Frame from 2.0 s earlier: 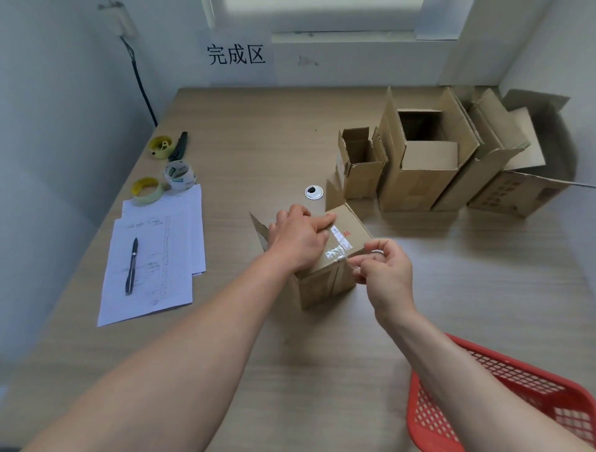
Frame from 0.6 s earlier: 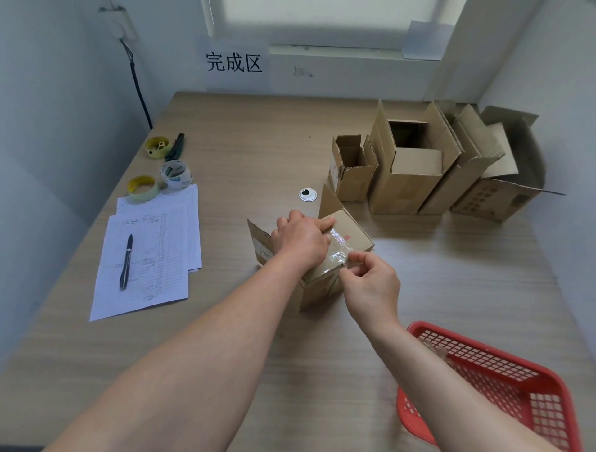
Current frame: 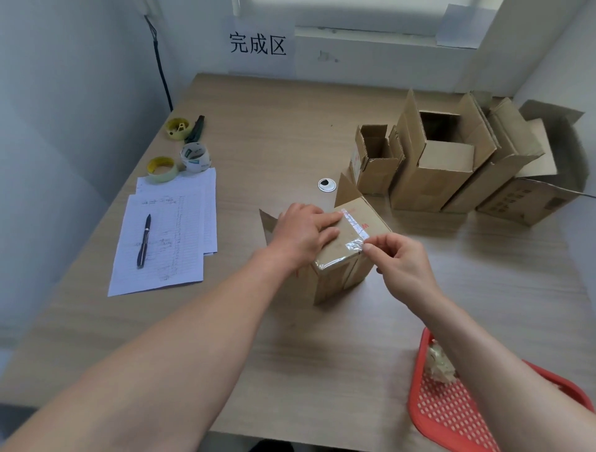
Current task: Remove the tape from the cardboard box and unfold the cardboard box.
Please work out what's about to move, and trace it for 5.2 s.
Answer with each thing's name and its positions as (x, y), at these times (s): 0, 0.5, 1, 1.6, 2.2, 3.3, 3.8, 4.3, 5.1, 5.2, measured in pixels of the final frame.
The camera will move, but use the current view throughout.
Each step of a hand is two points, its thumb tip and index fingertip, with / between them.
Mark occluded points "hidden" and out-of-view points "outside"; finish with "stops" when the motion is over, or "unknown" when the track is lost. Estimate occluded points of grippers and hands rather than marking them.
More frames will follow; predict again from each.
strip of clear packing tape: (354, 249) (356, 252) (354, 261) (338, 269) (327, 267) (335, 268) (328, 270) (339, 258) (365, 249) (366, 251)
left hand: (337, 224)/(340, 211) (338, 223)/(340, 210) (338, 223)/(340, 210) (323, 228)/(336, 215) (327, 227)/(335, 209) (328, 227)/(337, 212) (329, 228)/(337, 211) (329, 225)/(337, 209) (359, 251)/(349, 207) (359, 251)/(349, 206)
right hand: (365, 245)/(363, 248) (369, 256)/(364, 254) (363, 268)/(365, 276) (348, 281)/(355, 269) (332, 274)/(324, 263) (325, 274)/(341, 272) (330, 277)/(326, 269) (332, 260)/(331, 250) (358, 250)/(374, 248) (359, 249)/(377, 248)

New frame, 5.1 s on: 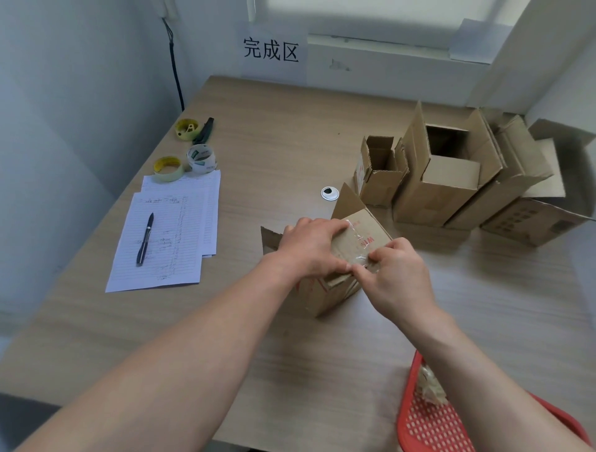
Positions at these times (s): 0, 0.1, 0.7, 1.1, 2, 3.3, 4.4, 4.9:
small printed cardboard box: (335, 263) (335, 263) (335, 264) (331, 262) (334, 264) (322, 257) (340, 286) (332, 299)
strip of clear packing tape: (360, 262) (362, 264) (367, 263) (361, 264) (360, 270) (354, 268) (352, 246) (313, 263)
left hand: (355, 264)/(348, 219) (354, 264)/(348, 218) (351, 265)/(347, 217) (344, 261)/(339, 215) (351, 267)/(348, 220) (339, 283)/(322, 218) (332, 275)/(315, 240) (302, 272)/(304, 265)
right hand: (354, 262)/(370, 262) (354, 262)/(373, 262) (360, 261)/(369, 260) (361, 261)/(363, 267) (349, 267)/(366, 272) (366, 244)/(362, 258) (353, 255)/(355, 231) (312, 261)/(305, 245)

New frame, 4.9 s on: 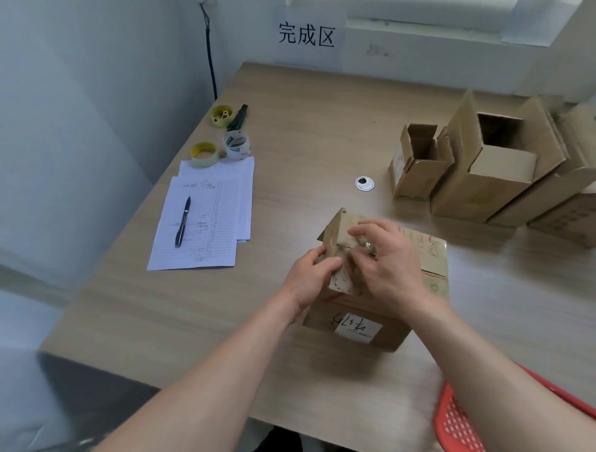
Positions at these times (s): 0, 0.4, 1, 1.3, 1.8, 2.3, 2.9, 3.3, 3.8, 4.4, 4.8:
small printed cardboard box: (374, 289) (359, 295) (348, 311) (351, 325) (352, 324) (351, 321) (366, 314) (367, 315) (365, 315) (365, 316) (369, 320)
strip of clear packing tape: (356, 252) (314, 264) (308, 269) (316, 288) (349, 285) (372, 298) (385, 299) (383, 296) (378, 300) (378, 298) (405, 303)
left hand: (345, 260)/(345, 253) (315, 270)/(323, 262) (313, 279)/(318, 263) (309, 292)/(317, 283) (306, 293)/(317, 286) (312, 284)/(316, 289) (320, 286)/(324, 294) (324, 285)/(326, 289) (326, 287)/(326, 290) (327, 287)/(325, 288) (332, 287)/(330, 286)
right hand: (354, 249)/(348, 233) (310, 251)/(296, 240) (310, 260)/(309, 267) (312, 281)/(311, 284) (353, 270)/(345, 273) (373, 283)/(371, 281) (401, 289)/(409, 274) (392, 294)/(394, 300) (383, 290)/(382, 283) (367, 298)/(381, 314) (416, 293)/(409, 310)

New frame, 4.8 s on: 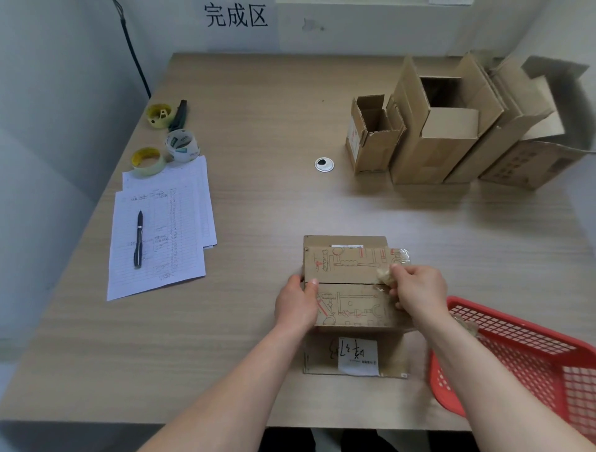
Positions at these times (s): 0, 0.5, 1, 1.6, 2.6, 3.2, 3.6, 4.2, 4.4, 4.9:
small printed cardboard box: (353, 300) (354, 300) (358, 300) (326, 281) stops
strip of clear packing tape: (385, 276) (386, 275) (414, 278) (376, 258) (367, 255) (374, 260) (377, 257) (374, 259) (379, 262) (379, 258)
left hand: (311, 276)/(309, 275) (311, 275)/(311, 275) (308, 276)/(296, 258) (342, 300)/(318, 255) stops
right hand: (393, 265)/(389, 282) (373, 269)/(391, 279) (430, 269)/(415, 292) (387, 243)/(380, 263) (355, 247)/(373, 257) (380, 246)/(380, 265) (398, 256)/(399, 261) (375, 263)/(385, 277) (382, 265)/(388, 283) (388, 311)/(377, 307)

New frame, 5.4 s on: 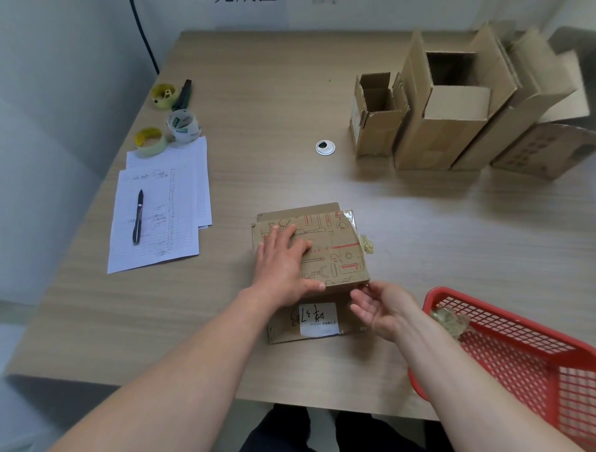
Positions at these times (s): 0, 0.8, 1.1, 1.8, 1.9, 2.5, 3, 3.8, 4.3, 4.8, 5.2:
small printed cardboard box: (312, 267) (311, 267) (312, 268) (311, 267) (311, 267) (312, 267) (298, 269) (292, 269) stops
strip of clear packing tape: (367, 245) (367, 245) (367, 245) (367, 245) (367, 245) (367, 245) (348, 262) (344, 264) (347, 269) (350, 264) (354, 253)
left hand: (325, 283)/(308, 238) (325, 284)/(308, 238) (326, 283)/(309, 237) (325, 284)/(309, 238) (326, 284)/(309, 238) (325, 284)/(309, 238) (299, 289)/(297, 239) (317, 294)/(305, 231) stops
right hand: (369, 284)/(360, 290) (390, 284)/(378, 286) (367, 289)/(354, 285) (362, 287)/(356, 287) (361, 288)/(357, 287) (402, 265)/(412, 259) (348, 269)/(346, 263) (339, 263)/(341, 273) (351, 265)/(348, 267) (364, 259)/(355, 267) (353, 261)/(363, 248)

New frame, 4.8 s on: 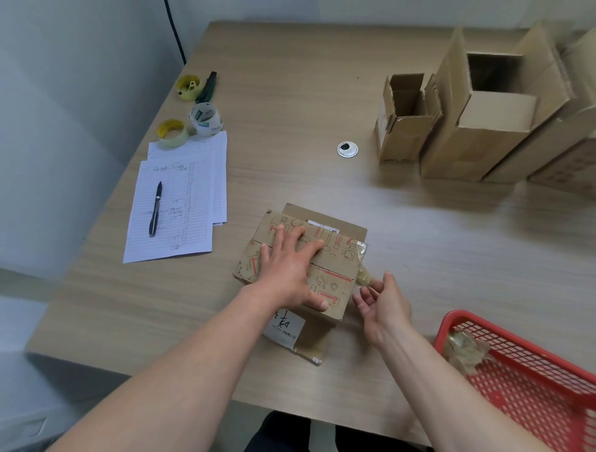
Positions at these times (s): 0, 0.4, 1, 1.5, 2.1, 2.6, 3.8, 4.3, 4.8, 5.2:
small printed cardboard box: (303, 277) (302, 277) (301, 276) (302, 275) (302, 274) (332, 277) (369, 289) stops
strip of clear packing tape: (364, 277) (370, 265) (361, 245) (364, 240) (371, 249) (430, 237) (455, 339) (464, 344) (470, 343) hidden
left hand: (327, 304)/(321, 239) (329, 305)/(321, 238) (328, 304)/(321, 238) (327, 304)/(321, 238) (329, 303)/(321, 236) (362, 311)/(360, 246) (411, 326)/(402, 255) (412, 326)/(403, 256) (411, 326)/(402, 256) (401, 309)/(381, 257)
right hand: (380, 272)/(369, 280) (368, 274)/(380, 260) (358, 252)/(363, 239) (365, 218)/(369, 240) (386, 229)/(369, 256) (434, 231)/(428, 251) (463, 359)/(463, 353) (472, 346)/(469, 352) (493, 338)/(482, 338) (453, 309)/(446, 298)

